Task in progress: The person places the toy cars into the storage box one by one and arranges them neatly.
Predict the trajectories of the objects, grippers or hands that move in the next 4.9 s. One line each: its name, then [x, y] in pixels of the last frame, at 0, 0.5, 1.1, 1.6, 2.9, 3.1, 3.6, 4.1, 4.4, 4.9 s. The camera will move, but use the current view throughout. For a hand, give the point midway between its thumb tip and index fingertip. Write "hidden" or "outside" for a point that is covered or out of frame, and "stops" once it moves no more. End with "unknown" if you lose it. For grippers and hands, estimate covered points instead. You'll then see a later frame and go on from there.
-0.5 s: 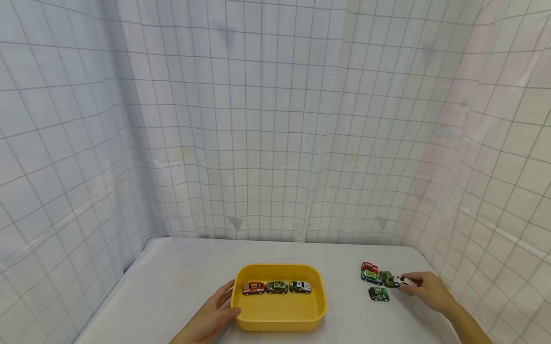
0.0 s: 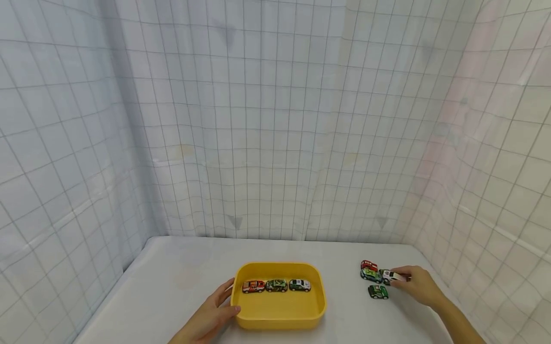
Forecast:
white toy car: [392, 276] [377, 278] [361, 276] [347, 272] [294, 276] [288, 277] [270, 280] [257, 290] [254, 294] [254, 296]
right hand: [380, 278] [365, 280] [348, 278] [334, 274] [280, 278] [274, 279] [257, 281] [244, 292] [243, 295] [242, 296]

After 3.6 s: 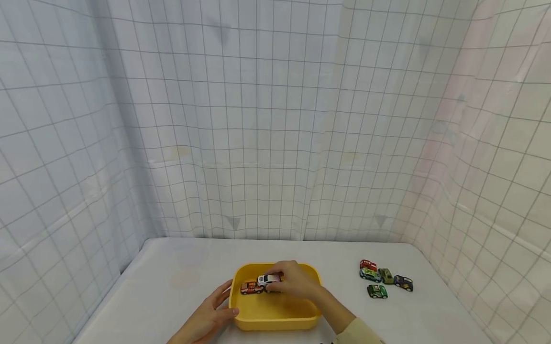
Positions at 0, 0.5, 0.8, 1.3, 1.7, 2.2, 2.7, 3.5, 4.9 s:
white toy car: [269, 281] [256, 292] [253, 296] stops
right hand: [256, 283] [242, 293] [241, 297] [240, 298] [240, 298] [248, 294] [258, 288] [281, 277] [328, 275]

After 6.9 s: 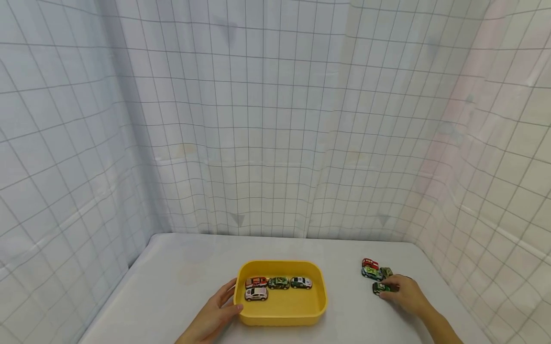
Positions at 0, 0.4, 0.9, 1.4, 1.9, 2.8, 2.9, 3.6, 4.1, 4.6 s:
dark green toy race car: [383, 289] [377, 284] [359, 273] [343, 271] [320, 269] [288, 282] [286, 283] [280, 293] stops
right hand: [370, 289] [365, 285] [347, 274] [330, 272] [307, 272] [275, 285] [274, 285] [268, 294] [268, 289] [273, 281]

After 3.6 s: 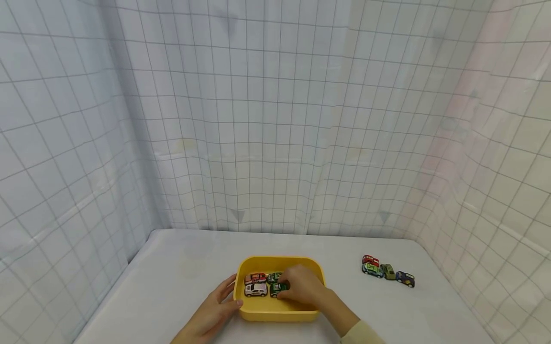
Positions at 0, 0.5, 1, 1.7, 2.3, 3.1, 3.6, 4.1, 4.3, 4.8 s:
right hand: [268, 290] [268, 285] [273, 278] [292, 270] [309, 267] [340, 263] [365, 264] [384, 268] [389, 271] [398, 278]

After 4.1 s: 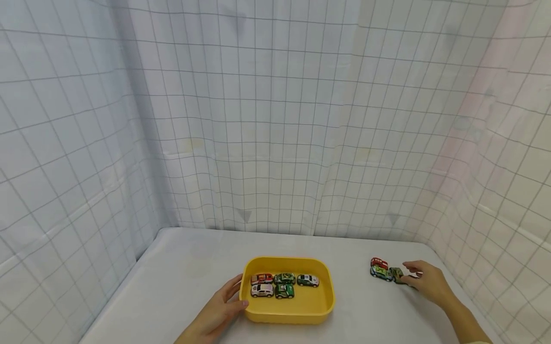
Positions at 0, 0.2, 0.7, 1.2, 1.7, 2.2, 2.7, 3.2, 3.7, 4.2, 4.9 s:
dark blue toy car: [416, 282] [416, 282] [416, 282] [417, 283] [414, 275] [396, 270] [378, 270] [357, 270] [339, 271] [316, 274] [308, 286]
right hand: [393, 271] [399, 274] [407, 282] [407, 282] [403, 275] [386, 269] [369, 268] [346, 269] [327, 272] [305, 275] [297, 286]

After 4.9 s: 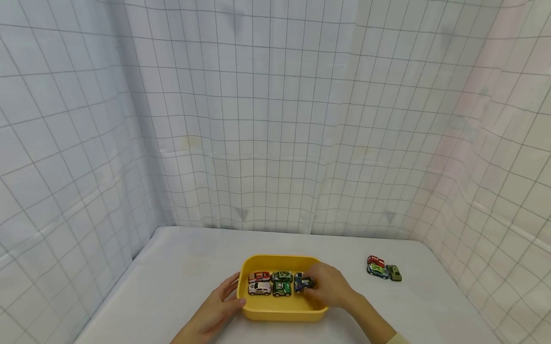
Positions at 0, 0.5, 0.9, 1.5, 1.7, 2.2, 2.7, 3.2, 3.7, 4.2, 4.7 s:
right hand: [295, 284] [293, 289] [292, 288] [293, 281] [296, 278] [310, 271] [341, 264] [368, 263] [385, 267] stops

